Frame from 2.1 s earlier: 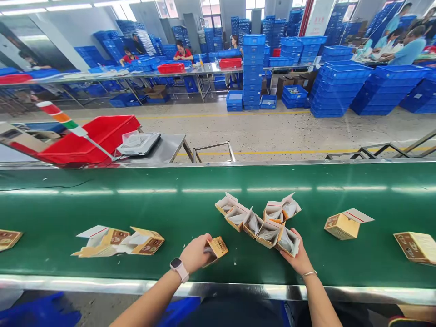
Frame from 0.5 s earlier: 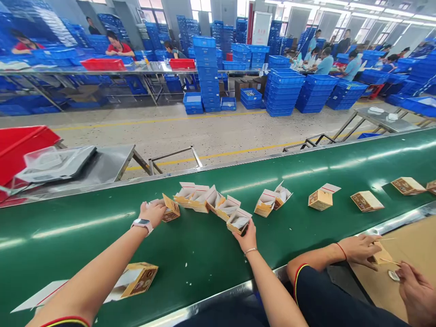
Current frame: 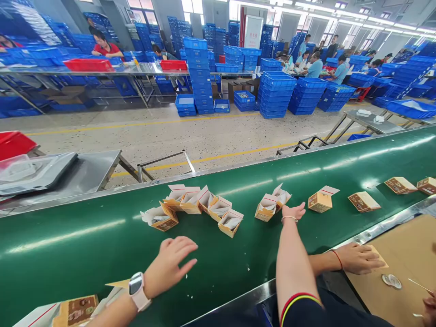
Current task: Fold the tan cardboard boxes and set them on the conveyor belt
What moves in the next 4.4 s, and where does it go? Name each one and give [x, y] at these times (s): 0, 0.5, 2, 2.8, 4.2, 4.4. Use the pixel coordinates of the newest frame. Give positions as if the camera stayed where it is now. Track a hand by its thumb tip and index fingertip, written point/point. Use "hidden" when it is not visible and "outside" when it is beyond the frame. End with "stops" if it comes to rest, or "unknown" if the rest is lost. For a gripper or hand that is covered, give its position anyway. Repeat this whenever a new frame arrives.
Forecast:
tan cardboard box: [280, 198] [286, 193] [266, 238] [280, 239] [349, 220] [349, 220]
tan cardboard box: [266, 208] [266, 208] [266, 208] [266, 208] [256, 264] [260, 263]
left hand: [189, 258]/[194, 251] [198, 265]/[205, 259] [258, 247]/[262, 246] [277, 235]/[272, 233] [249, 267]/[251, 268] [253, 252]/[251, 244]
right hand: [281, 208]/[300, 202] [280, 200]/[292, 192] [260, 246]/[262, 243] [271, 237]/[282, 238] [253, 266]/[252, 268] [261, 254]/[266, 258]

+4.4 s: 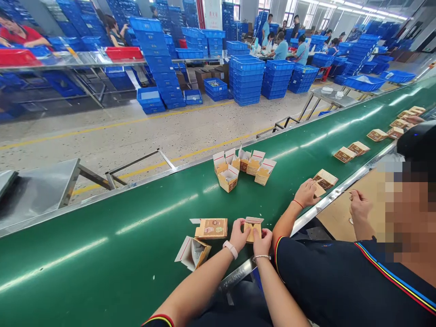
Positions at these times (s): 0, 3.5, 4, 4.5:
tan cardboard box: [264, 172] [256, 177] [226, 206] [197, 219]
left hand: [248, 229]/[246, 223] [237, 215]/[238, 214] [211, 223]/[213, 225] [181, 229]/[185, 229]
right hand: [255, 228]/[261, 231] [265, 182]/[266, 183] [233, 206]/[235, 211] [206, 212]/[210, 216]

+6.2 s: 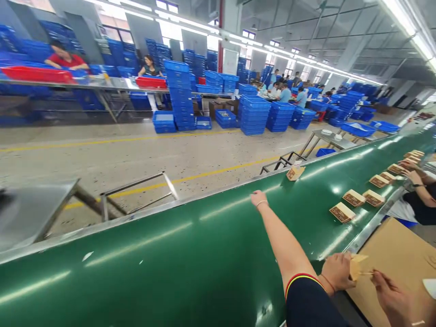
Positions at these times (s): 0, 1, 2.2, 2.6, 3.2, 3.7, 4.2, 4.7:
tan cardboard box: [295, 173] [229, 191] [221, 263] [241, 245] hidden hidden [277, 231] [277, 231]
tan cardboard box: hidden hidden [158, 302] [158, 302] [164, 316] [168, 324] [215, 248] [209, 259]
right hand: [244, 194]/[247, 193] [237, 196]/[233, 198] [228, 258]/[233, 253] [239, 251]/[244, 239] unknown

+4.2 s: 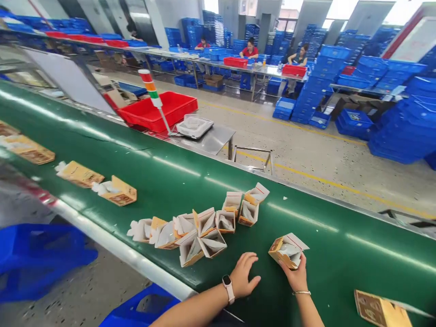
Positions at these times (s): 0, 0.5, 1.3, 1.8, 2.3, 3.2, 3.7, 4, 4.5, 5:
tan cardboard box: [287, 251] [294, 259] [323, 273] outside stops
tan cardboard box: [249, 212] [249, 212] [249, 212] [270, 232] [281, 233] [313, 301] outside stops
tan cardboard box: [256, 194] [256, 194] [256, 194] [256, 194] [256, 194] [256, 194] [256, 194] [316, 231] [338, 235] [351, 240]
left hand: [255, 275]/[257, 257] [281, 260]/[278, 255] [279, 248]/[279, 247] [265, 266]/[262, 262] unknown
right hand: [279, 259]/[292, 249] [287, 263]/[285, 265] [286, 262]/[298, 260] [266, 245]/[272, 230] [267, 238]/[287, 236] [302, 292]/[310, 296] [309, 234]/[309, 223] [306, 246]/[309, 230] [311, 241]/[313, 243] [315, 234]/[318, 238]

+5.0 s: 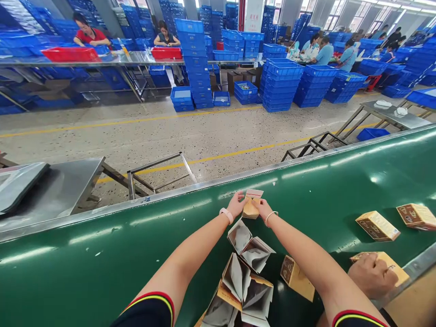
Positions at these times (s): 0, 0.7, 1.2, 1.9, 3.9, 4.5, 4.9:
tan cardboard box: [251, 205] [265, 200] [265, 200] [265, 200] [265, 200] hidden hidden
tan cardboard box: [240, 236] [256, 230] [224, 217] [238, 211] [280, 226] stops
tan cardboard box: hidden hidden hidden hidden [247, 301] [256, 271] [228, 267]
tan cardboard box: hidden hidden hidden hidden [305, 225] [298, 236] [295, 241]
left hand: [249, 200]/[244, 196] [247, 245]/[251, 233] [230, 234]/[229, 213] [244, 210]/[238, 206] [124, 242]/[98, 235] [264, 293]/[274, 269] [228, 286]/[238, 270]
right hand: [250, 202]/[255, 203] [261, 222]/[268, 221] [242, 221]/[236, 216] [244, 212]/[253, 214] [259, 239]/[257, 229] unknown

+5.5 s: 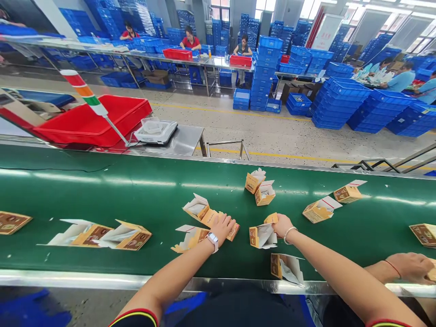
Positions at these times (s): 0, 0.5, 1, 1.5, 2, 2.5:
tan cardboard box: [222, 224] [234, 230] stops
tan cardboard box: [286, 268] [286, 268] [284, 258] [278, 257] [287, 261] [286, 266]
tan cardboard box: [272, 222] [286, 226] stops
tan cardboard box: [191, 239] [203, 239] [172, 224] [187, 230] stops
left hand: [227, 227]/[237, 222] [188, 252]/[202, 227] [190, 231]/[196, 227] [249, 265]/[260, 255] [272, 269]/[283, 265] [280, 261]/[280, 259]
right hand: [274, 225]/[270, 223] [301, 241]/[303, 233] [294, 258]/[292, 258] [273, 282]/[281, 269] [281, 274]/[274, 267] [293, 267]/[289, 274]

